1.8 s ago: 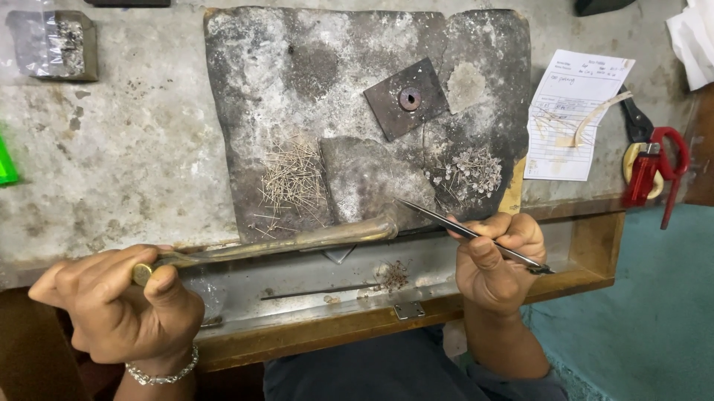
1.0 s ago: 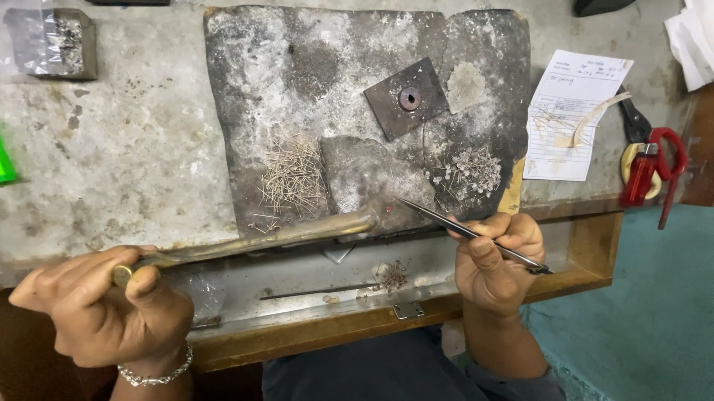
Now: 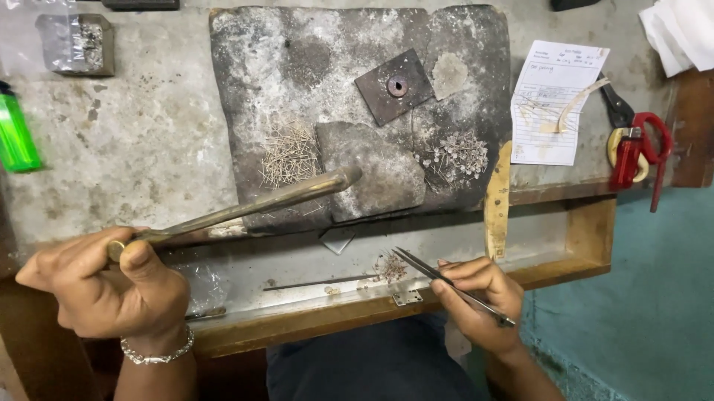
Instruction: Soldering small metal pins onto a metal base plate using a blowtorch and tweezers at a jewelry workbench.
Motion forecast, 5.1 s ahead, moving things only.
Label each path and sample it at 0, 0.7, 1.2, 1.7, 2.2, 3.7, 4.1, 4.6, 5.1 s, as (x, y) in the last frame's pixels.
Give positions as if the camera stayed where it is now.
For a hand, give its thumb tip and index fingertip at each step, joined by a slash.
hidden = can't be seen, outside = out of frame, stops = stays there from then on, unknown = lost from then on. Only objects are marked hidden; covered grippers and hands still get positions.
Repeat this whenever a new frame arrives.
brass blowtorch: (229, 214) (205, 208) (206, 211) (207, 207) (202, 206) (188, 207) (164, 246) (209, 289) (231, 288)
steel tweezers: (454, 287) (450, 250) (463, 245) (491, 245) (506, 245) (493, 240) (475, 239) (490, 247) (491, 238)
left hand: (129, 247)/(119, 245) (97, 256)/(93, 247) (91, 256)/(89, 247) (98, 250)/(95, 241) (99, 249)/(94, 245) (78, 255)/(75, 254) (36, 312)/(41, 294) (142, 310)/(126, 325) (187, 302)/(147, 318)
right hand: (436, 283)/(452, 288) (425, 250)/(463, 261) (442, 240)/(474, 257) (471, 238)/(501, 259) (488, 231)/(513, 258) (475, 237)/(510, 256) (463, 242)/(496, 254) (477, 248)/(510, 260) (480, 237)/(513, 251)

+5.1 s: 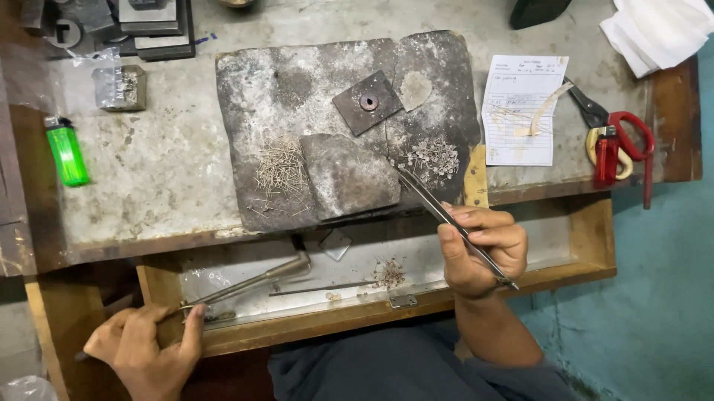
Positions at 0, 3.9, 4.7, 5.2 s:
brass blowtorch: (236, 288) (255, 299) stops
steel tweezers: (456, 228) (421, 235) (485, 216) (704, 83)
right hand: (446, 228)/(477, 239) (406, 240)/(436, 241) (479, 227)/(514, 225) outside

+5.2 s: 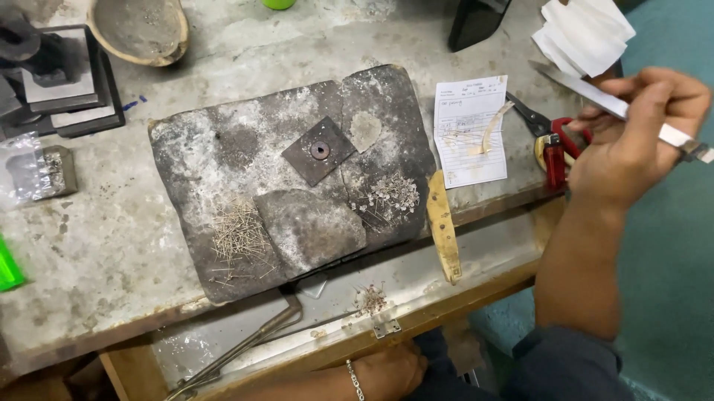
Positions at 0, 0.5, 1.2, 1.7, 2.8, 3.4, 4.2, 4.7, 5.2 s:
steel tweezers: (623, 109) (599, 66) (569, 61) (564, 62) (650, 211) (475, 244) (454, 246) (455, 244) (459, 248)
left hand: (409, 374)/(412, 366) (404, 375)/(413, 363) (403, 375)/(413, 362) (405, 377)/(413, 362) (405, 375)/(410, 365) (400, 382)/(405, 374) stops
right hand: (661, 87)/(649, 82) (581, 51)/(549, 15) (546, 47)/outside (545, 50)/outside outside/(673, 182) (455, 244)/(481, 243) (433, 245)/(463, 253) (434, 242)/(462, 244) (434, 246)/(465, 254)

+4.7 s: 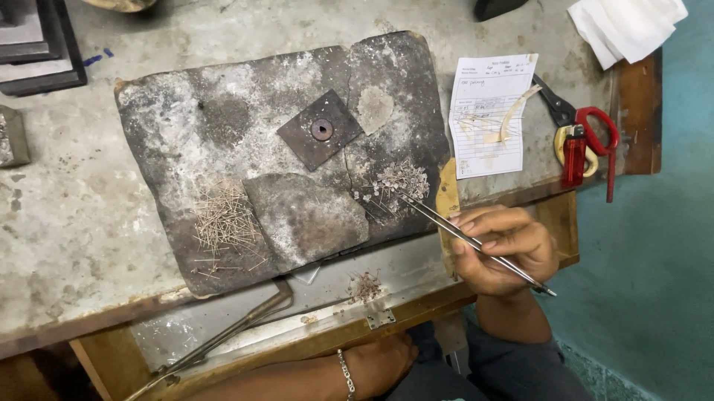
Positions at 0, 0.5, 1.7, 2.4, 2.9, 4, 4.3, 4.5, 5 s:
steel tweezers: (477, 246) (480, 249) (475, 248) (477, 247) (427, 274) (424, 271) (420, 275) (416, 277) (441, 263)
right hand: (453, 242)/(486, 247) (451, 245)/(486, 256) (452, 243)/(484, 248) (460, 249)/(491, 259) (410, 276)/(432, 287) (407, 273)/(432, 281) (400, 275)/(423, 286) (396, 278)/(416, 290) (432, 273)/(463, 282)

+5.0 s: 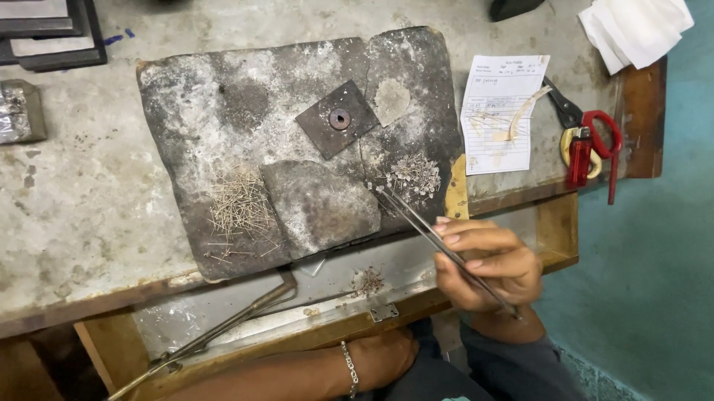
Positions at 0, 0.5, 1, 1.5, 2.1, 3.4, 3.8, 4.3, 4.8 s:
steel tweezers: (450, 253) (486, 246) (482, 244) (482, 243) (422, 264) (461, 251) (465, 254) (436, 262) (423, 264)
right hand: (440, 262)/(471, 271) (460, 237)/(493, 244) (457, 235)/(490, 245) (460, 239)/(492, 246) (404, 269)/(421, 278) (436, 242)/(467, 262) (440, 245)/(472, 265) (420, 267)/(445, 276) (406, 270)/(425, 274)

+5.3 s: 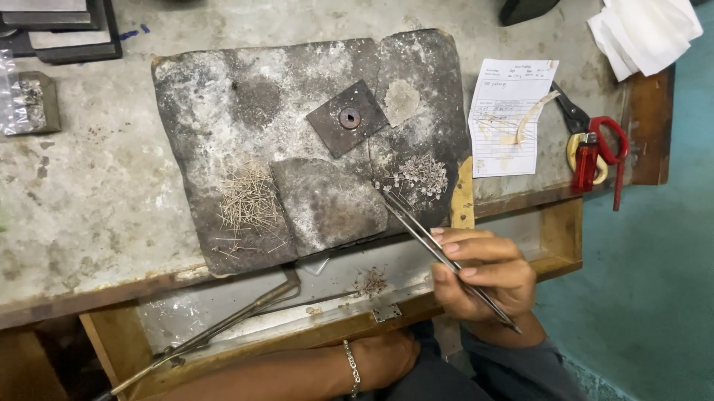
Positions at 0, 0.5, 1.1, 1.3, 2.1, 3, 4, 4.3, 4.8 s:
steel tweezers: (452, 263) (698, 144) (596, 62) (603, 55) (586, 69) (589, 65) (587, 79) (584, 75) (592, 74)
right hand: (438, 271)/(467, 280) (702, 115)/outside (580, 46)/(569, 52) (583, 49)/(571, 45) (569, 52)/(560, 57) (572, 51)/(562, 57) (572, 73)/(556, 72) (571, 73)/(554, 68) (569, 67)/(558, 60)

